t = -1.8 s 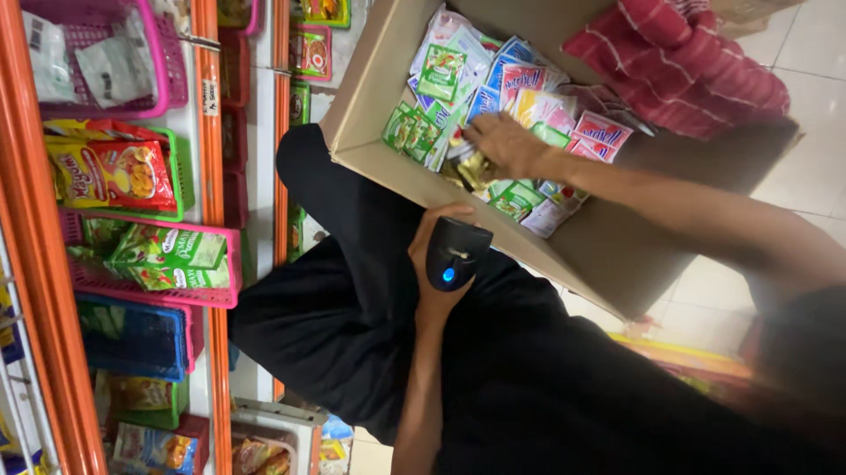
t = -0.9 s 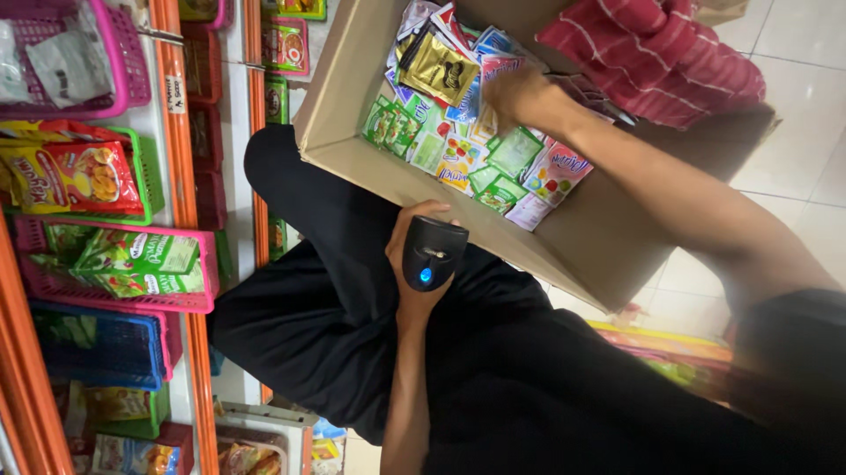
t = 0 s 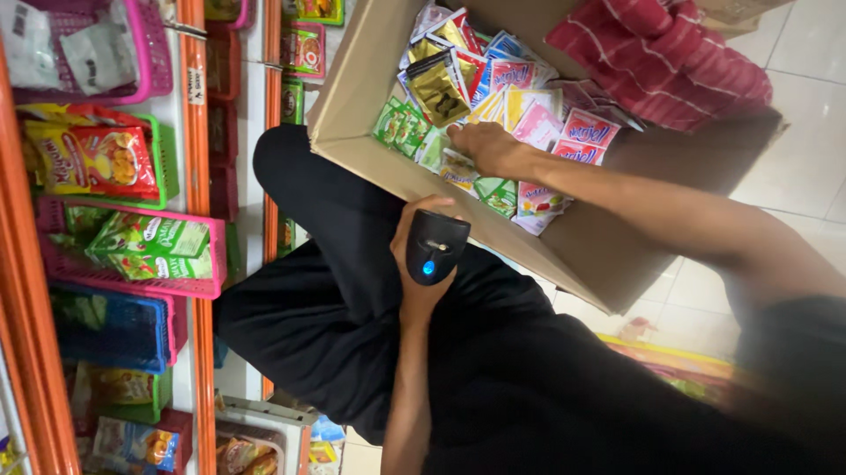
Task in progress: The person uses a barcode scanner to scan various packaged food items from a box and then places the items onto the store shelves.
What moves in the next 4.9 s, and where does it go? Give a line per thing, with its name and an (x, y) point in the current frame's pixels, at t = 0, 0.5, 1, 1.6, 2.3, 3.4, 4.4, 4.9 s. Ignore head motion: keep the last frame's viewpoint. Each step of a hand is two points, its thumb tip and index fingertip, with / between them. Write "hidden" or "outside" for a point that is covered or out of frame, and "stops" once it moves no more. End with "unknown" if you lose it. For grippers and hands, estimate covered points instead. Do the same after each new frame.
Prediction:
black barcode scanner: (435, 247) (418, 255) (323, 403) (237, 446) (229, 431) (235, 395) (208, 427) (232, 419)
green sachet: (511, 153) (491, 149) (398, 375) (240, 407) (213, 392) (214, 344) (226, 344) (235, 361)
blue plastic basket: (110, 329) (110, 329) (110, 329) (110, 329) (131, 352) (86, 416) stops
pink basket of green mayonnaise packets: (135, 247) (135, 247) (135, 247) (122, 275) (42, 346) stops
left hand: (459, 226)/(449, 209) (458, 252)/(448, 239) (382, 408)/(364, 391) (261, 426)/(247, 424) (236, 408)/(224, 403) (248, 391)/(233, 384) (235, 411)/(226, 397) (256, 414)/(226, 402)
right hand: (470, 158)/(460, 142) (454, 127)/(457, 115) (384, 387)/(369, 357) (161, 270)/(165, 261) (182, 359)/(137, 355) (219, 347)/(224, 342) (237, 347)/(236, 337) (247, 388)/(240, 365)

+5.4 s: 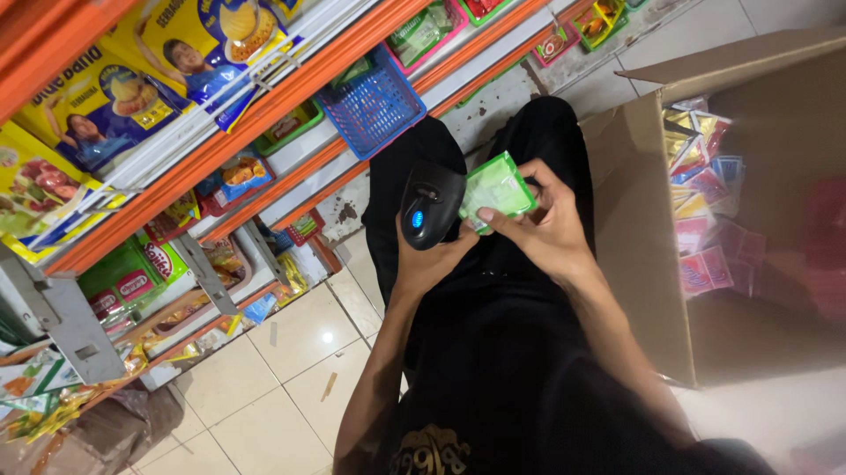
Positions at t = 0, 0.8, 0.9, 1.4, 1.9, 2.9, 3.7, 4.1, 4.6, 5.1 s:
black barcode scanner: (431, 205) (457, 248) (456, 246) (455, 247) (439, 224) (403, 334) (448, 301) (455, 290) (423, 243) (410, 227)
green sachet: (497, 191) (521, 172) (520, 171) (515, 173) (501, 185) (482, 288) (487, 238) (492, 226) (497, 227) (487, 240)
left hand: (478, 224)/(468, 216) (471, 273)/(458, 233) (470, 273)/(456, 226) (469, 272)/(458, 225) (484, 245)/(470, 218) (468, 327)/(455, 313) (446, 313)/(435, 277) (449, 304)/(444, 266) (475, 251)/(457, 240) (481, 230)/(470, 222)
right hand: (484, 212)/(503, 189) (513, 192)/(530, 164) (512, 191)/(529, 164) (507, 192)/(524, 166) (503, 202)/(519, 160) (457, 266)/(461, 274) (458, 226)/(476, 217) (462, 215)/(477, 203) (481, 196)/(491, 205) (491, 228)/(488, 221)

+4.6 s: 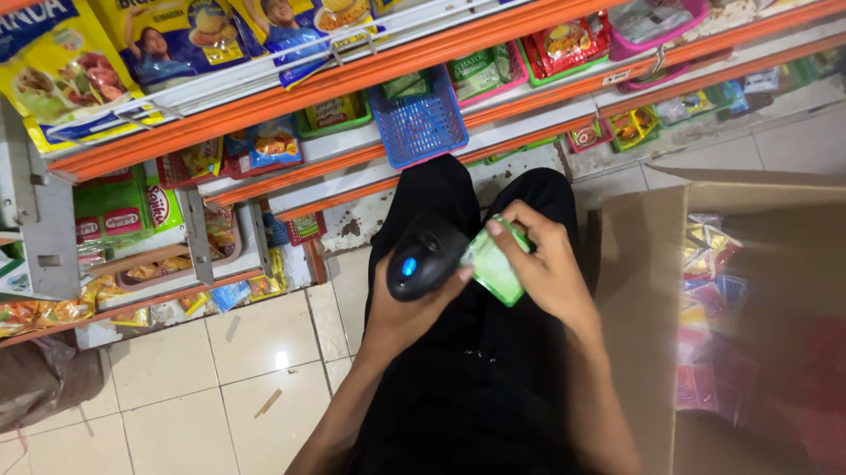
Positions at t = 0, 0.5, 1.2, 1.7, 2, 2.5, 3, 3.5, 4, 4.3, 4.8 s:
black barcode scanner: (424, 259) (417, 240) (427, 258) (470, 285) (465, 285) (463, 290) (457, 292) (442, 278) (431, 265) (426, 253) (447, 322)
green sachet: (497, 261) (486, 270) (481, 269) (496, 240) (495, 244) (486, 244) (481, 246) (482, 283) (466, 292) (461, 289) (482, 293)
left hand: (472, 277)/(458, 264) (482, 259)/(473, 250) (474, 259)/(460, 248) (472, 295)/(466, 267) (460, 294)/(459, 268) (461, 297)/(454, 270) (454, 303)/(447, 269) (464, 286)/(450, 243) (464, 283)/(451, 264) (466, 276)/(450, 270) (445, 339)/(452, 290)
right hand: (489, 229)/(496, 240) (492, 261)/(490, 254) (482, 256)/(482, 252) (517, 246)/(515, 240) (517, 247)/(516, 238) (507, 251)/(503, 238) (500, 250)/(497, 240) (492, 267)/(486, 263) (474, 285)/(471, 283) (479, 273)/(476, 285) (497, 294)/(503, 300)

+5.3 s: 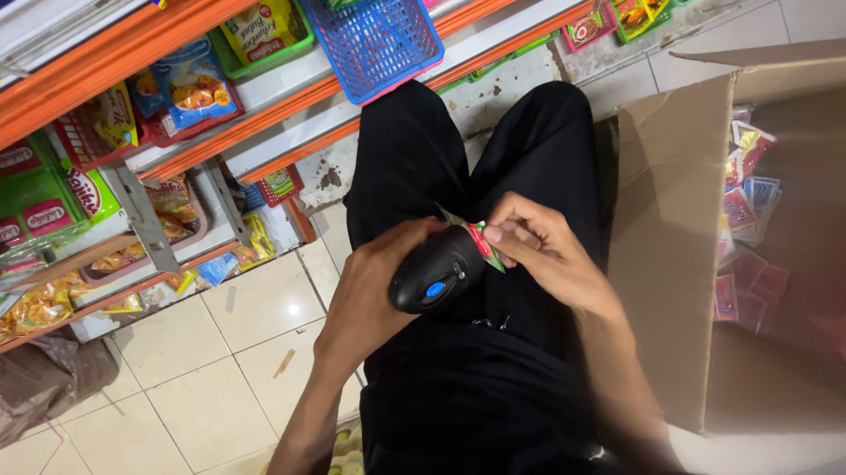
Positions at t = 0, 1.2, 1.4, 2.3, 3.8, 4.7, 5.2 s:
black barcode scanner: (435, 270) (434, 272) (434, 271) (410, 199) (435, 178) (466, 237) (442, 214)
green sachet: (473, 237) (481, 227) (481, 225) (474, 191) (501, 181) (573, 142) (538, 160)
left hand: (436, 287)/(440, 228) (436, 283)/(435, 235) (434, 282)/(436, 234) (470, 213)/(451, 199) (498, 235)/(488, 193) (489, 263)/(479, 211) (504, 237)/(493, 205)
right hand: (490, 232)/(492, 241) (496, 223)/(497, 228) (496, 220)/(498, 227) (506, 204)/(496, 206) (532, 215)/(506, 216) (570, 173)/(560, 173) (538, 196)/(534, 191)

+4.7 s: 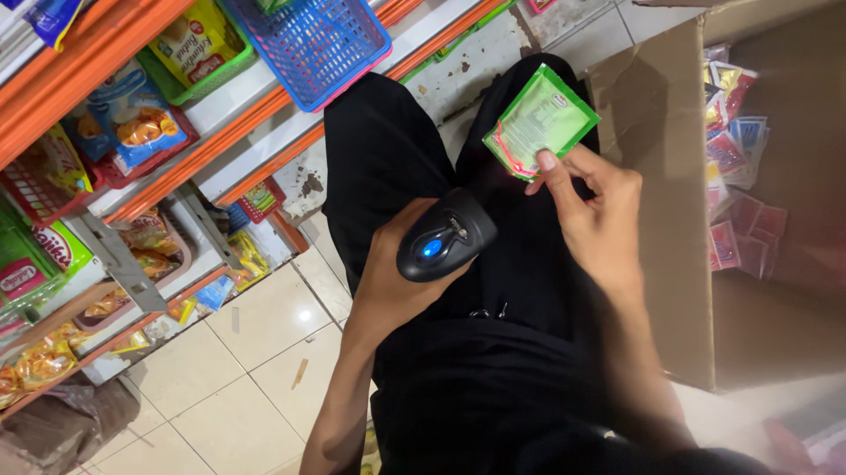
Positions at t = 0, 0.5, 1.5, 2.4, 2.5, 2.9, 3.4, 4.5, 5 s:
black barcode scanner: (446, 236) (416, 217) (436, 250) (449, 252) (448, 250) (445, 258) (444, 258) (446, 214) (431, 206)
green sachet: (539, 123) (506, 147) (540, 130) (546, 128) (547, 122) (544, 126) (540, 128) (512, 195) (528, 162)
left hand: (472, 259)/(455, 207) (482, 232)/(467, 200) (448, 271)/(435, 229) (448, 267)/(444, 236) (448, 266)/(444, 239) (444, 268)/(439, 240) (453, 267)/(441, 241) (493, 238)/(488, 213) (496, 205)/(489, 204)
right hand: (541, 155)/(532, 155) (512, 183)/(508, 178) (555, 133)/(560, 161) (554, 135)/(571, 152) (554, 130)/(575, 147) (552, 133)/(578, 149) (548, 133)/(575, 152) (504, 237)/(486, 169) (532, 168)/(503, 181)

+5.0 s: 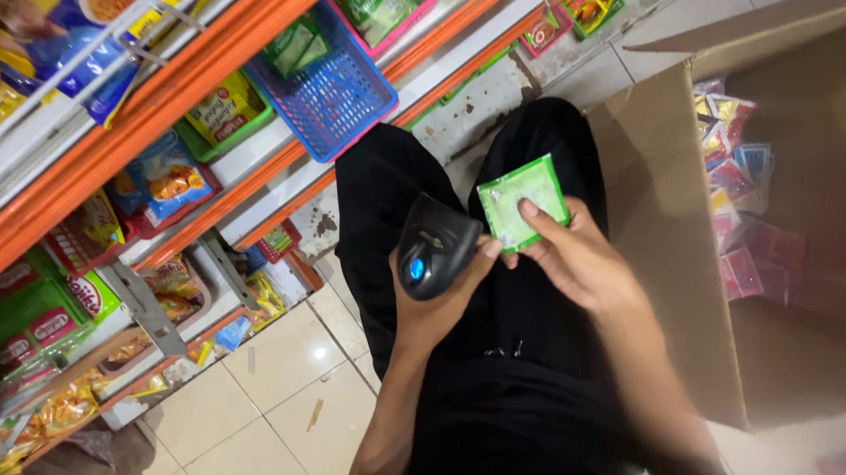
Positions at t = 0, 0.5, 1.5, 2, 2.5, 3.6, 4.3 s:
black barcode scanner: (435, 247) (461, 277) (449, 277) (330, 168) (349, 156) (663, 257) (597, 233)
green sachet: (524, 203) (556, 180) (537, 199) (367, 91) (333, 91) (311, 108) (311, 108)
left hand: (496, 243)/(489, 242) (466, 281)/(459, 249) (478, 284)/(464, 257) (364, 159)/(348, 153) (353, 159)/(333, 135) (645, 273)/(687, 231) (613, 245)/(621, 216)
right hand: (528, 207)/(502, 219) (539, 193)/(543, 202) (514, 209)/(517, 209) (391, 86)/(384, 74) (334, 77)/(319, 34) (726, 249)/(741, 230) (581, 228)/(577, 216)

